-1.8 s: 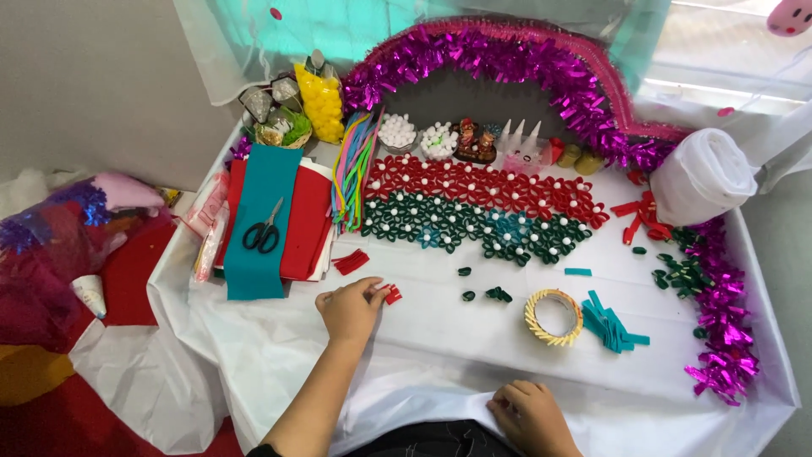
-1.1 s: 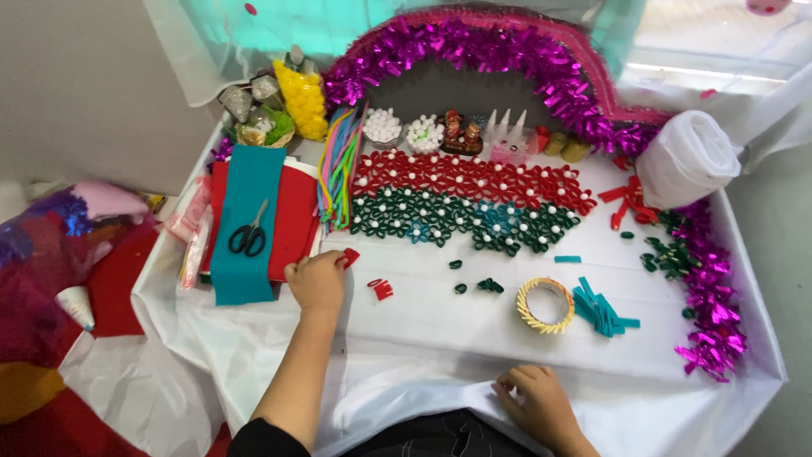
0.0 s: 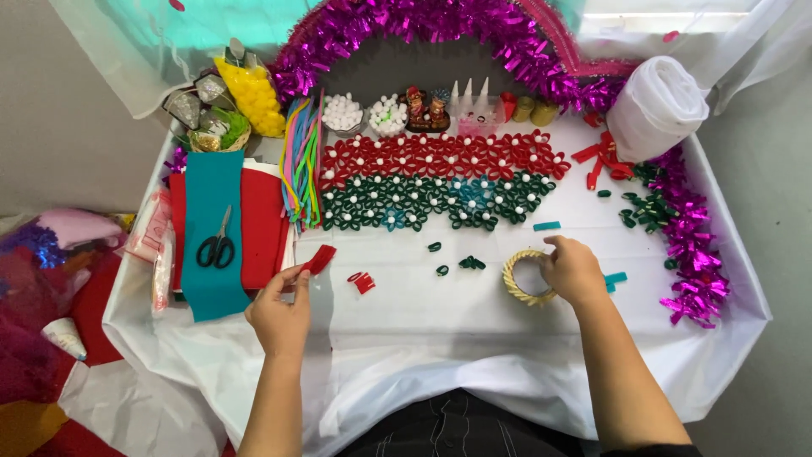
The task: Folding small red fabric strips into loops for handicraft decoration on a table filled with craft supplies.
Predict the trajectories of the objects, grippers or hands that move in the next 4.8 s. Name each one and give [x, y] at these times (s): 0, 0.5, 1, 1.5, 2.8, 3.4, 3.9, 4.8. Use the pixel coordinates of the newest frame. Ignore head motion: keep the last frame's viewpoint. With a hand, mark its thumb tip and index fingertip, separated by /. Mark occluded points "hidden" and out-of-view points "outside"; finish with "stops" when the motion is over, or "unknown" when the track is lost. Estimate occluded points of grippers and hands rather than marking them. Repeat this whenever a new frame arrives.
small red fabric strip: hidden hidden [396, 273] [432, 284] [447, 317] [446, 321] [445, 322] [408, 294]
small piece of yellow double-sided tape: hidden hidden [500, 262] [454, 309] hidden hidden hidden hidden
left hand: [306, 274]/[302, 271] [323, 274]/[320, 269] [388, 280]/[400, 278] [446, 309]/[445, 300] [443, 319]/[439, 308] [444, 326]/[439, 318] [450, 328]/[444, 321] [412, 299]/[408, 288]
right hand: [549, 258]/[545, 242] [549, 253]/[550, 253] [510, 261]/[500, 256] [466, 309]/[462, 304] [453, 331]/[507, 280] [457, 337]/[506, 276] [469, 329]/[510, 276] [500, 285]/[506, 274]

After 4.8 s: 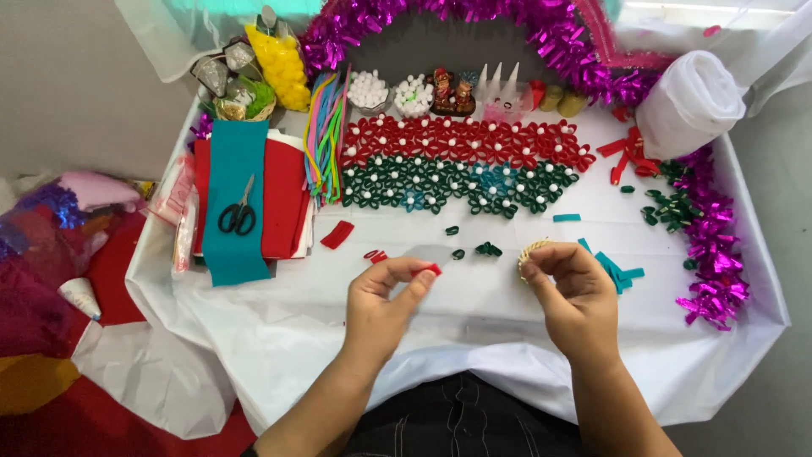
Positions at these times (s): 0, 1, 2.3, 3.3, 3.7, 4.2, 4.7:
small red fabric strip: [430, 270] [417, 274] [469, 317] [470, 316] [466, 319] [466, 318] [457, 324]
left hand: [434, 275]/[430, 264] [417, 278]/[417, 271] [476, 322]/[476, 317] [473, 326]/[479, 314] [470, 318]/[472, 316] [475, 325]/[472, 314] [477, 325]/[477, 325]
right hand: [522, 268]/[530, 257] [486, 346]/[479, 342] [502, 337]/[493, 319] [499, 334]/[484, 318] [487, 333]/[490, 307] [486, 321]/[489, 325] [490, 325]/[491, 328]

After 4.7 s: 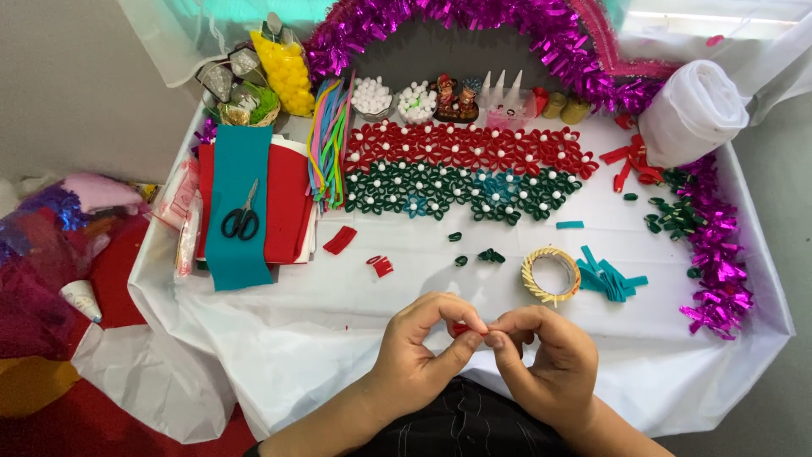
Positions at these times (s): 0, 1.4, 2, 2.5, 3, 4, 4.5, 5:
small red fabric strip: [461, 330] [464, 340] [454, 327] [441, 316] [434, 290] [413, 284] stops
left hand: [480, 332]/[480, 332] [473, 348]/[457, 323] [459, 330]/[444, 313] [444, 318]/[431, 305] [434, 296]/[422, 284] [361, 267]/[361, 254] [342, 256]/[341, 243] [343, 243]/[335, 232]
right hand: [493, 332]/[495, 335] [514, 368]/[507, 342] [520, 386]/[529, 394] [735, 332]/[785, 356] unknown

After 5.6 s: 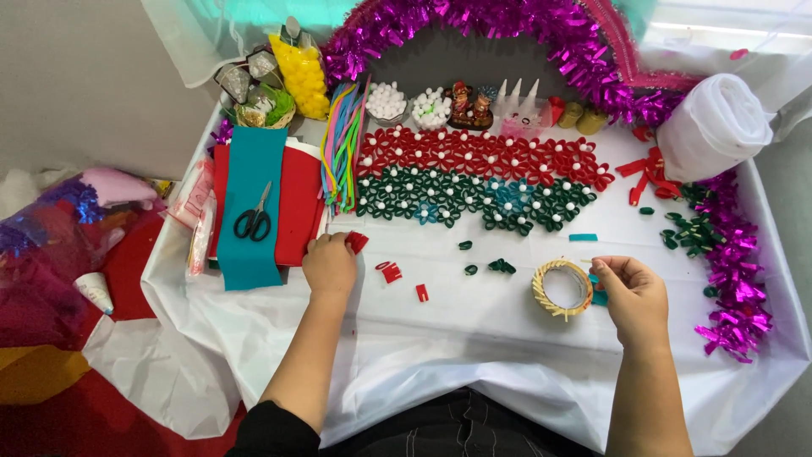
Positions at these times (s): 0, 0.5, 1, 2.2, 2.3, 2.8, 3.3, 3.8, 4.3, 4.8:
small red fabric strip: hidden [362, 226] [437, 244] [360, 233] [373, 239] [460, 289] [467, 276] [418, 270] [420, 270] [423, 275]
small red fabric strip: hidden hidden [424, 233] hidden hidden [339, 243] stops
small piece of yellow double-sided tape: [587, 261] [567, 261] [510, 262] [494, 268] [493, 267] [492, 279] [492, 291] [491, 302] hidden hidden
left hand: [345, 243]/[344, 237] [359, 236]/[357, 224] [428, 247]/[431, 236] [351, 230]/[345, 211] [362, 230]/[361, 210] [455, 278]/[449, 239] [473, 296]/[462, 261] [423, 276]/[416, 260] [425, 275]/[418, 263] [428, 277]/[421, 266]
right hand: [597, 262]/[594, 264] [578, 265]/[574, 260] [521, 266]/[514, 259] [506, 279]/[500, 267] [502, 281]/[499, 262] [470, 292]/[523, 243] [469, 296]/[516, 238] [520, 314]/[507, 292] [501, 313]/[516, 277] [489, 305]/[505, 272]

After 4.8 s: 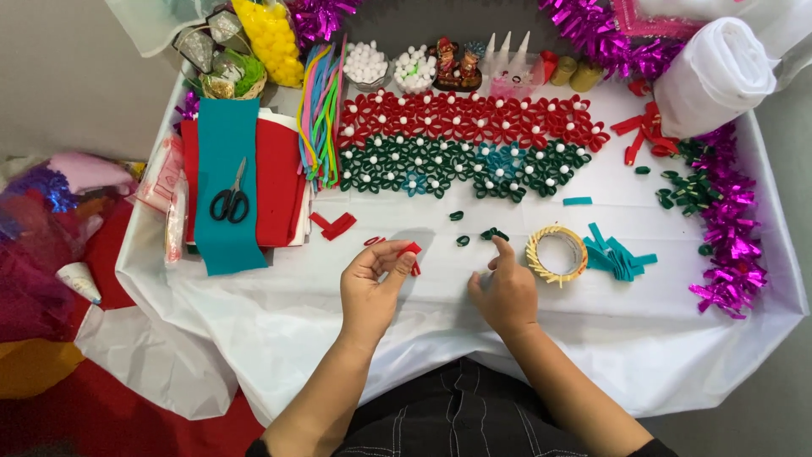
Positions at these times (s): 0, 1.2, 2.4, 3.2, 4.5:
small red fabric strip: [411, 250] [408, 252] [458, 285] [473, 313] [470, 318]
small piece of yellow double-sided tape: hidden hidden [495, 284] [490, 314] hidden
left hand: [416, 253]/[408, 241] [412, 254]/[405, 243] [459, 286]/[457, 275] [479, 314]/[475, 310] [476, 320]/[476, 320]
right hand: [481, 276]/[496, 242] [480, 276]/[480, 251] [504, 286]/[553, 251] [493, 323]/[553, 349] [501, 318]/[522, 261]

